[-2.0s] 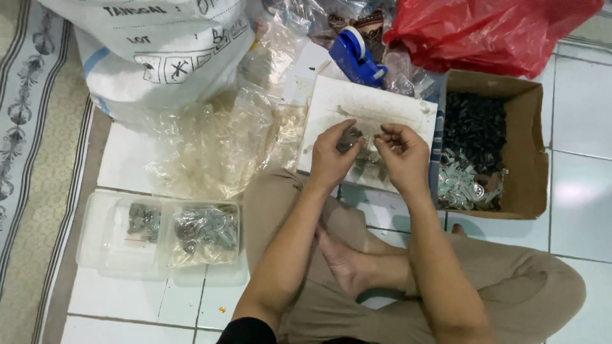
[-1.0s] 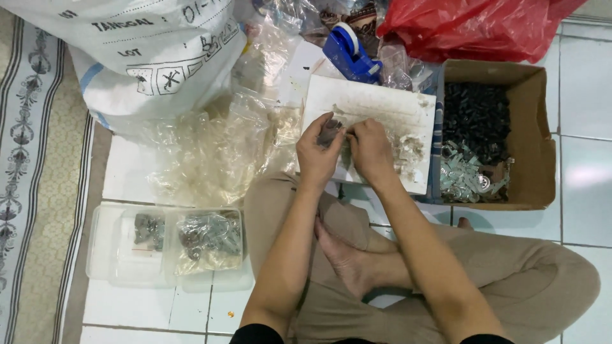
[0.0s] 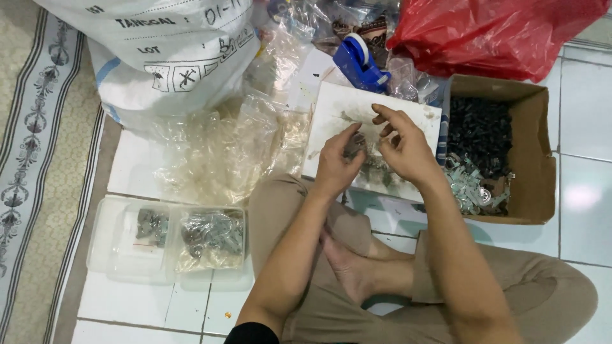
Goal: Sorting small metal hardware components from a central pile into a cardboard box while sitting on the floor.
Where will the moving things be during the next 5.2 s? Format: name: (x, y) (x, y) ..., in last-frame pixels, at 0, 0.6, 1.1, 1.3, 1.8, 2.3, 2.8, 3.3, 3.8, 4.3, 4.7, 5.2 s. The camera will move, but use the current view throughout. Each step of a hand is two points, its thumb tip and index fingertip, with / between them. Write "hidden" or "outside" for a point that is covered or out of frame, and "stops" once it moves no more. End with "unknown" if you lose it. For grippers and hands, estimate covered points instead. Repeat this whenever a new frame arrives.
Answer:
small clear packet of metal parts: (365, 153) (368, 161) (390, 172) (385, 171) (367, 163) (366, 166) (368, 161) (342, 174) (148, 229) (129, 232) (151, 224) (151, 224)
left hand: (363, 154)/(359, 124) (363, 153)/(366, 149) (391, 161)/(391, 159) (378, 168)/(383, 164) (358, 170)/(351, 149) (362, 172)/(355, 151) (357, 170)/(354, 152) (321, 183)/(319, 165) (131, 252)/(120, 242) (154, 232)/(141, 234) (335, 198)/(330, 174) (445, 192)/(447, 179)
right hand: (387, 141)/(374, 105) (380, 152)/(371, 137) (403, 161)/(399, 159) (398, 180)/(397, 169) (369, 187)/(380, 155) (361, 201)/(366, 167) (379, 167)/(387, 149) (349, 166)/(352, 153) (148, 220)/(146, 203) (207, 209)/(196, 199) (485, 166)/(485, 161) (471, 173)/(469, 171)

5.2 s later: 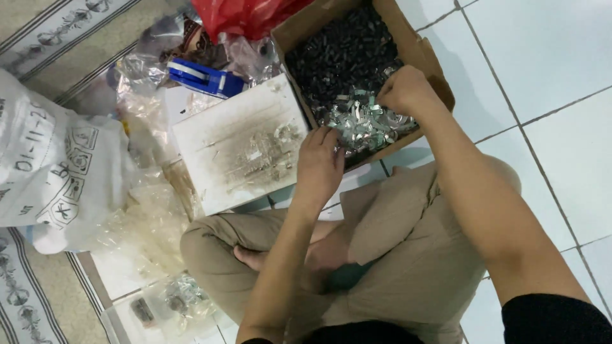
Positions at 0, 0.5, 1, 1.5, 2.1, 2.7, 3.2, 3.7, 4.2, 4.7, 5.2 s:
bunch of silver metal brackets: hidden hidden hidden (372, 107) (335, 115) (252, 131) (257, 139) stops
few small dark metal pieces: hidden hidden hidden hidden hidden hidden hidden hidden hidden (378, 116) (334, 110)
left hand: (341, 148)/(337, 133) (329, 105)/(340, 91) (343, 115)/(345, 105) (378, 110)/(378, 107) (330, 115)/(329, 102) (240, 144)/(235, 128) (320, 139)/(322, 118) (352, 117)/(354, 123) (354, 114)/(357, 120) (363, 126)/(364, 129) (327, 121)/(331, 116)
right hand: (376, 102)/(377, 100) (347, 152)/(343, 133) (357, 140)/(361, 142) (373, 114)/(376, 105) (339, 110)/(337, 102) (257, 128)/(248, 120) (370, 103)/(368, 97) (373, 121)/(372, 111) (378, 123)/(376, 125) (386, 123)/(381, 112) (338, 115)/(338, 112)

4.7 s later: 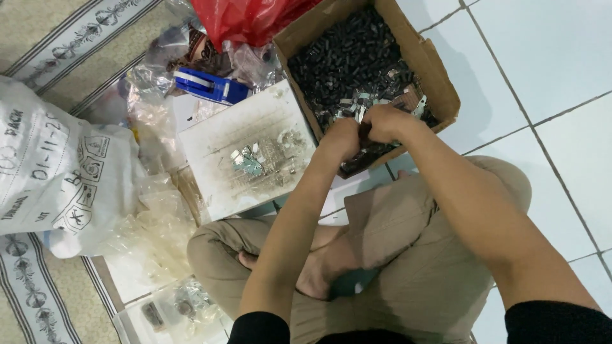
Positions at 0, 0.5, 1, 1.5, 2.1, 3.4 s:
few small dark metal pieces: (364, 130) (318, 130) (248, 149) hidden hidden hidden
left hand: (351, 141)/(353, 143) (312, 140)/(315, 135) (242, 160)/(243, 154) (348, 147)/(352, 148) (358, 141)/(361, 147) (308, 136)/(308, 125)
right hand: (372, 136)/(367, 126) (322, 133)/(323, 130) (252, 154)/(247, 149) (374, 138)/(367, 130) (366, 128)/(354, 133) (308, 127)/(309, 115)

